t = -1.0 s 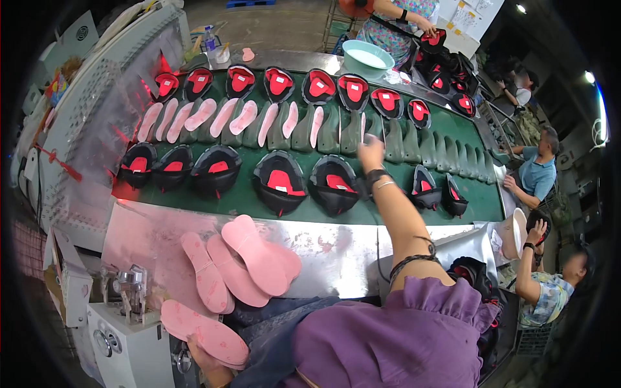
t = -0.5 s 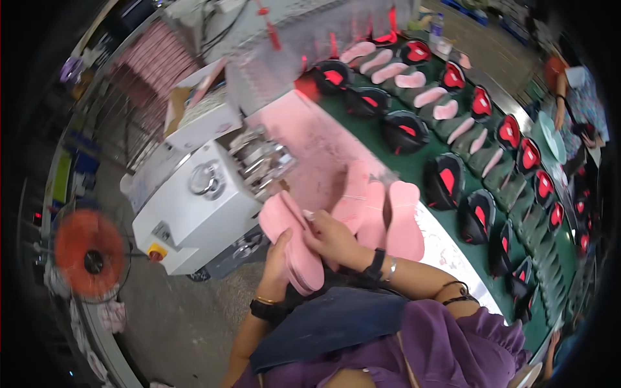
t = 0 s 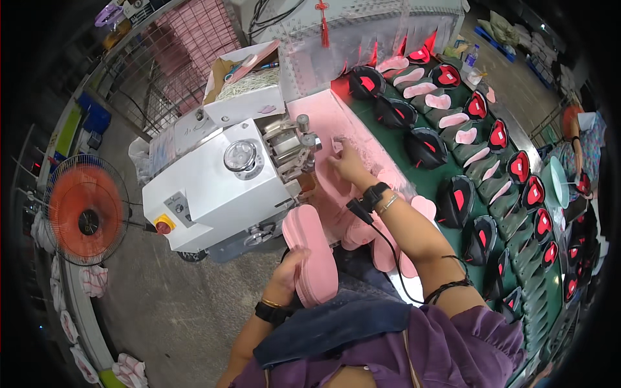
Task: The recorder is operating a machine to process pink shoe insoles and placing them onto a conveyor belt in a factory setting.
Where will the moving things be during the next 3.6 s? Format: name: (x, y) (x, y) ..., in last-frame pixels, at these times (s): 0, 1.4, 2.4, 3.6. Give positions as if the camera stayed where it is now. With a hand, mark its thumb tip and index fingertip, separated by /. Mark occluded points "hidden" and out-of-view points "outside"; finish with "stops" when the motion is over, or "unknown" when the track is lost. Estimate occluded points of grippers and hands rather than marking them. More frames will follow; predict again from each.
stack of pink insoles: (310, 254) (313, 250) (315, 268) (307, 269)
pink insole: (332, 177) (535, 252) (539, 261) (539, 261)
pink insole: hidden hidden (343, 210) (389, 128)
left hand: (306, 252)/(313, 244) (307, 241)/(318, 238) (313, 264)/(323, 257) (302, 267)/(308, 264)
right hand: (331, 162)/(337, 145) (522, 262)/(525, 261) (350, 199)/(353, 195) (374, 147)/(374, 152)

